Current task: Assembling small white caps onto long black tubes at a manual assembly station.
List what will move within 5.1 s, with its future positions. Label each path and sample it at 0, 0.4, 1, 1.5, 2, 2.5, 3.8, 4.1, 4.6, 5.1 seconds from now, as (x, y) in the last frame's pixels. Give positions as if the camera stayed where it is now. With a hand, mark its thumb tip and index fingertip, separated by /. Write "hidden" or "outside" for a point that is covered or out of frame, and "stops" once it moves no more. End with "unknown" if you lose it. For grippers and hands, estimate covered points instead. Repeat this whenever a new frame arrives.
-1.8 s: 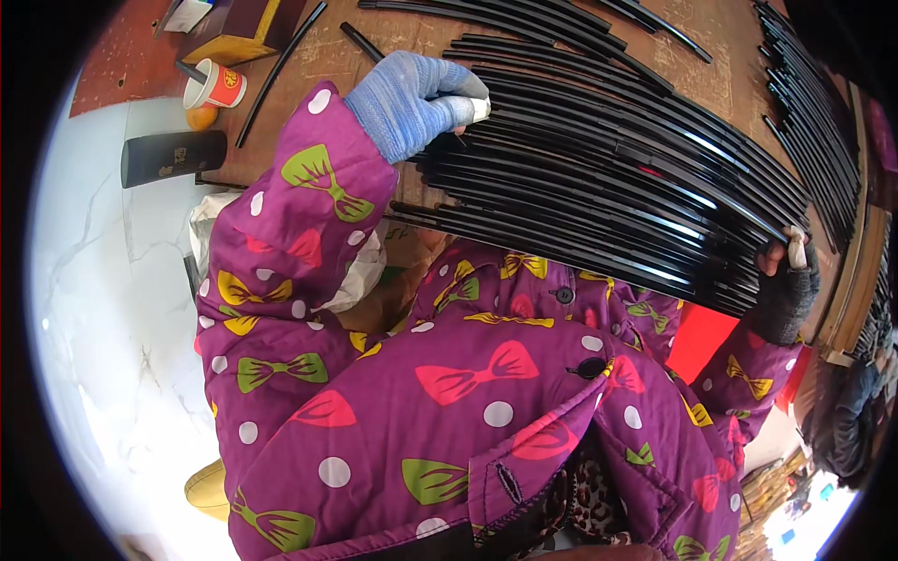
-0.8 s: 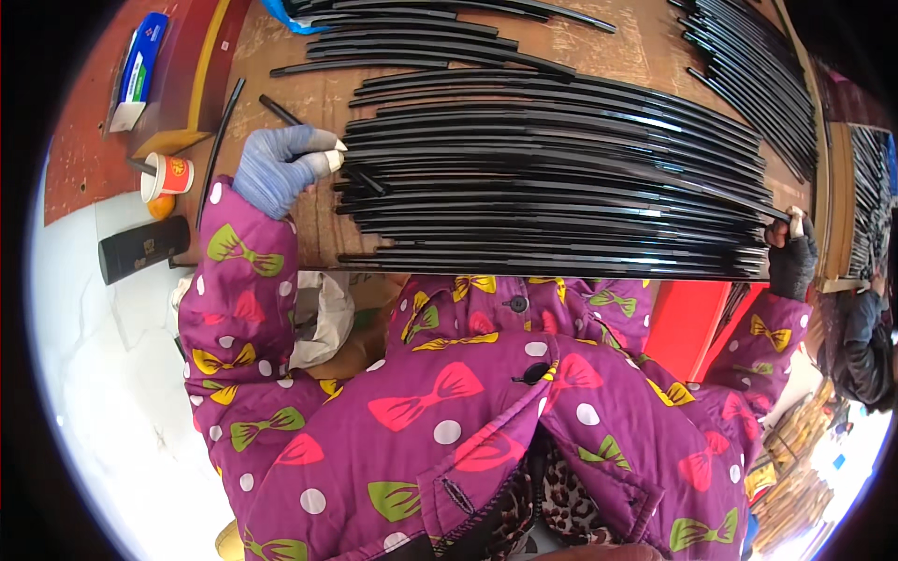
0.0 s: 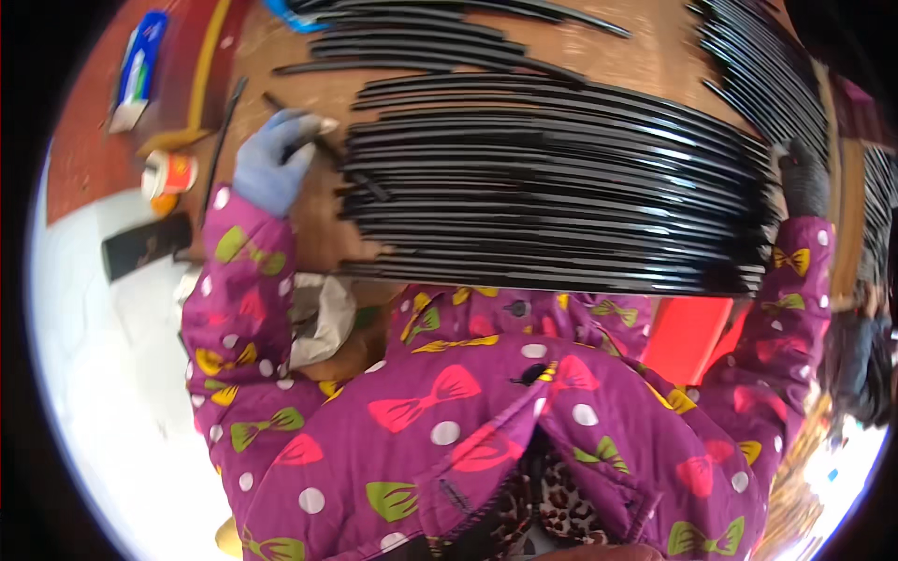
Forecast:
black tube section: (326, 147) (324, 157) (306, 134) (455, 88) (511, 106) (529, 116) (493, 155) (508, 165) (453, 146) (446, 151)
glossy black tube section: hidden hidden (649, 104) (638, 132) (677, 150) (684, 163) (683, 173) (692, 180) (660, 170) (664, 173)
left hand: (305, 148)/(320, 123) (301, 164)/(308, 139) (278, 160)/(287, 132) (429, 111)/(431, 91) (496, 118)/(493, 88) (517, 124)/(509, 100) (471, 169)/(473, 144) (495, 179)/(498, 154) (425, 153)/(430, 139) (410, 163)/(405, 148)
right hand: (786, 151)/(795, 139) (773, 132)/(776, 122) (710, 146)/(706, 126) (698, 184)/(693, 158) (733, 208)/(731, 181) (734, 208)/(730, 185) (765, 176)/(741, 173) (782, 184)/(757, 175) (765, 184)/(739, 178) (754, 190)/(736, 180)

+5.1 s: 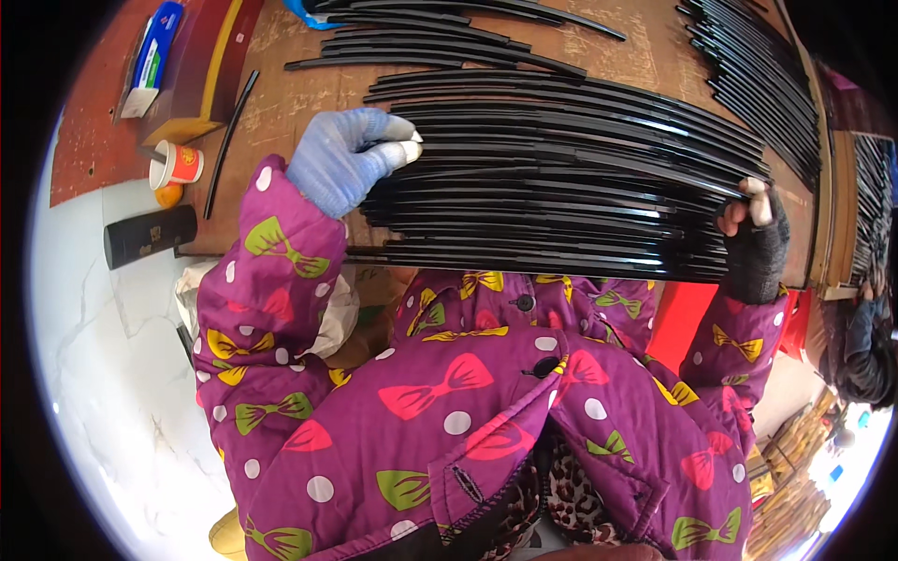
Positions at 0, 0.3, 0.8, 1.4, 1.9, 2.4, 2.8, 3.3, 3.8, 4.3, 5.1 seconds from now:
black tube section: hidden hidden (425, 77) (387, 73) (396, 77) (435, 69) (464, 92) (476, 109) (478, 114) (497, 114) (406, 151)
glossy black tube section: hidden hidden hidden hidden hidden (747, 119) (648, 114) (662, 134) (681, 136) (686, 129) (612, 177)
left hand: (419, 152)/(414, 136) (372, 152)/(373, 139) (370, 147)/(375, 136) (356, 80)/(365, 60) (375, 85)/(378, 66) (403, 83)/(408, 55) (439, 100)/(448, 82) (458, 118)/(463, 95) (459, 125)/(467, 104) (477, 127)/(485, 105) (518, 171)/(525, 147)
right hand: (763, 194)/(745, 183) (792, 212)/(783, 196) (791, 223)/(786, 213) (781, 148)/(780, 133) (780, 134)/(780, 124) (774, 134)/(767, 107) (689, 154)/(677, 117) (694, 160)/(683, 129) (707, 157)/(704, 133) (648, 140)/(636, 110) (649, 171)/(627, 165)

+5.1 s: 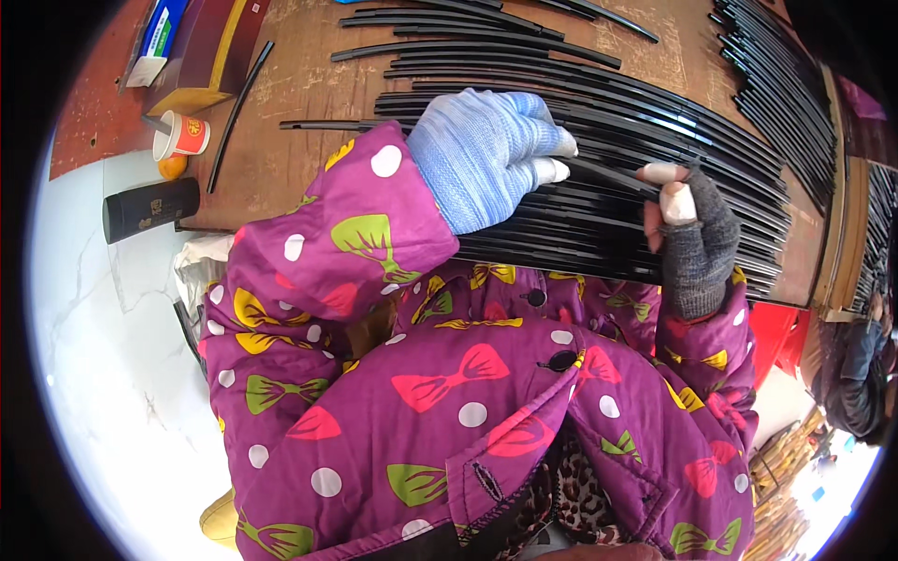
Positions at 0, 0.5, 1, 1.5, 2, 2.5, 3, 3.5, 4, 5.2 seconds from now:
black tube section: (435, 136) (478, 129) (482, 126) (472, 131) hidden hidden hidden hidden hidden hidden
glossy black tube section: (638, 184) (677, 166) (676, 168) (693, 191) hidden hidden hidden hidden hidden hidden
black tube section: hidden hidden hidden hidden hidden hidden (502, 6) (463, 36) (487, 72) (484, 121)
glossy black tube section: hidden hidden hidden hidden hidden hidden hidden (711, 112) (690, 128) (704, 157)
left hand: (547, 168)/(556, 145) (454, 128)/(452, 111) (447, 124)/(448, 110) (384, 128)/(387, 119) (439, 53)/(441, 36) (433, 57)/(438, 34) (446, 19)/outside (408, 55)/(419, 30) (425, 91)/(433, 61) (449, 128)/(458, 105)
right hand: (676, 182)/(653, 173) (780, 197)/(759, 185) (766, 213)/(754, 193) (809, 251)/(804, 233) (798, 183)/(802, 169) (792, 171)/(794, 154) (812, 180)/(809, 144) (757, 171)/(756, 146) (742, 180)/(737, 151) (805, 185)/(783, 170)

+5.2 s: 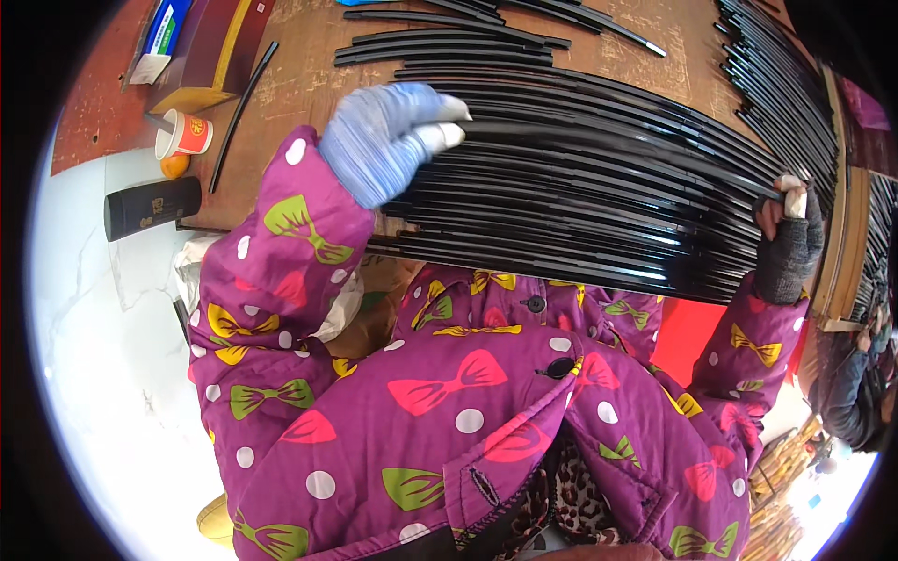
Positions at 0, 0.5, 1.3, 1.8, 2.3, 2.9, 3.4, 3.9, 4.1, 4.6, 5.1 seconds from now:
black tube section: (484, 129) (466, 132) (463, 114) (499, 119) (494, 133) (463, 140) hidden hidden hidden hidden hidden
glossy black tube section: (702, 165) (658, 174) (669, 154) (689, 166) (689, 175) (675, 194) hidden hidden hidden hidden hidden
black tube section: hidden hidden hidden hidden hidden (451, 48) (456, 38) (457, 31) (448, 62) (488, 91) (535, 114)
glossy black tube section: hidden hidden hidden hidden hidden hidden hidden hidden (747, 117) (684, 135) (716, 154)
left hand: (450, 136)/(459, 112) (502, 148)/(507, 124) (411, 124)/(416, 104) (391, 123)/(401, 109) (376, 131)/(388, 122) (381, 133)/(382, 124) (425, 41)/(434, 18) (432, 40)/(442, 15) (423, 73)/(434, 48) (462, 100)/(473, 83) (506, 119)/(514, 97)
right hand: (802, 193)/(781, 179) (696, 184)/(676, 168) (761, 192)/(744, 179) (799, 208)/(767, 185) (780, 215)/(769, 194) (793, 241)/(787, 232) (791, 173)/(791, 158) (782, 168)/(782, 154) (769, 148)/(767, 124) (713, 166)/(712, 139) (682, 161)/(681, 129)

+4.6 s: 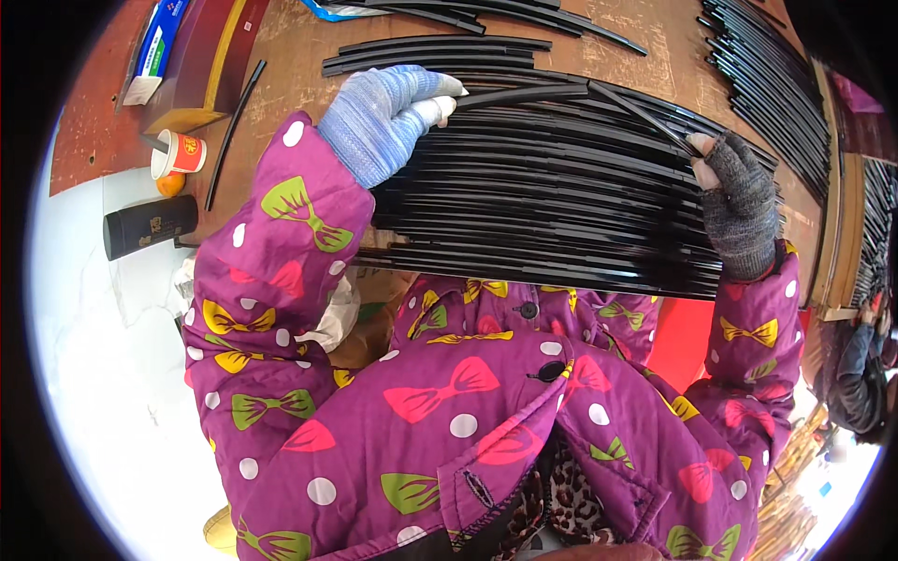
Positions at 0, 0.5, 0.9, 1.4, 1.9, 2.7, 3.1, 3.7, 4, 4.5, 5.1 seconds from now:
black tube section: (470, 100) (518, 121) (477, 129) (435, 163) (452, 136) (452, 128) (473, 129) hidden hidden hidden hidden
glossy black tube section: (671, 133) (703, 150) (698, 152) (640, 181) (665, 163) (680, 173) (688, 181) hidden hidden hidden hidden
black tube section: hidden hidden hidden hidden hidden (441, 47) (441, 47) (441, 47) (441, 47) (430, 46) (445, 93)
left hand: (445, 110)/(456, 93) (490, 127)/(496, 104) (464, 131)/(474, 119) (524, 171)/(525, 152) (426, 137)/(428, 123) (403, 137)/(406, 121) (389, 128)/(389, 116) (404, 63)/(405, 38) (412, 61)/(411, 36) (389, 56)/(396, 30) (423, 111)/(427, 82)
right hand: (701, 163)/(699, 135) (669, 159)/(665, 128) (804, 170)/(802, 149) (670, 195)/(662, 170) (750, 194)/(732, 179) (786, 218)/(774, 197) (806, 231)/(799, 223) (774, 144)/(783, 132) (778, 149)/(779, 138) (780, 149)/(777, 127) (695, 148)/(692, 124)

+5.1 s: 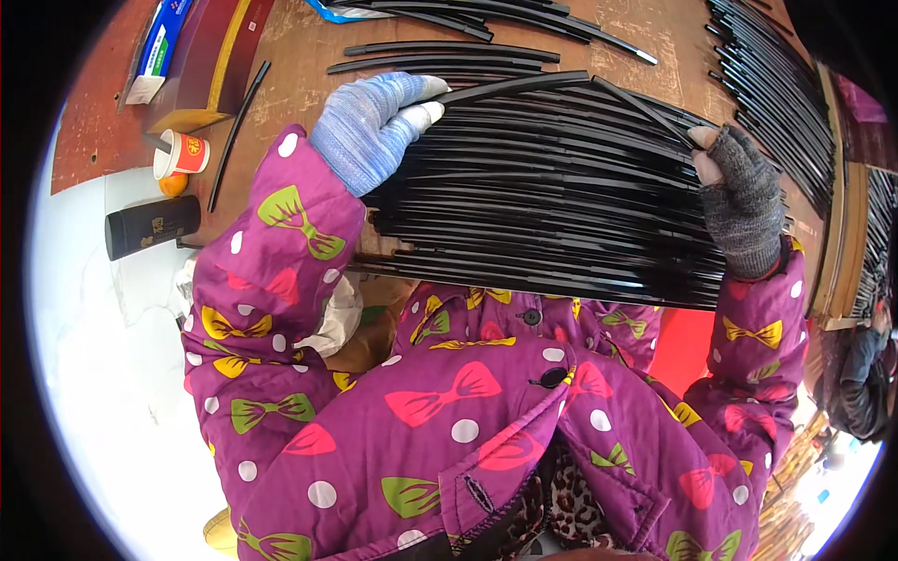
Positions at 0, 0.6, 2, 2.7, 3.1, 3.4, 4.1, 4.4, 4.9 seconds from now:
black tube section: (463, 94) (495, 112) (521, 136) (465, 119) (488, 111) (495, 115) (484, 119) hidden hidden
glossy black tube section: (673, 129) (686, 145) (665, 161) (670, 155) (682, 153) (683, 154) (697, 173) hidden hidden
left hand: (441, 110)/(445, 82) (470, 114)/(479, 94) (502, 146)/(505, 121) (428, 128)/(429, 108) (437, 117)/(443, 101) (431, 120)/(437, 108) (380, 118)/(385, 108) (395, 108)/(396, 99) (429, 66)/(429, 44)
right hand: (704, 158)/(703, 135) (687, 141)/(686, 112) (711, 171)/(694, 153) (769, 195)/(755, 180) (776, 195)/(765, 179) (775, 195)/(762, 180) (806, 223)/(800, 215) (802, 184)/(807, 177) (789, 168)/(789, 154)

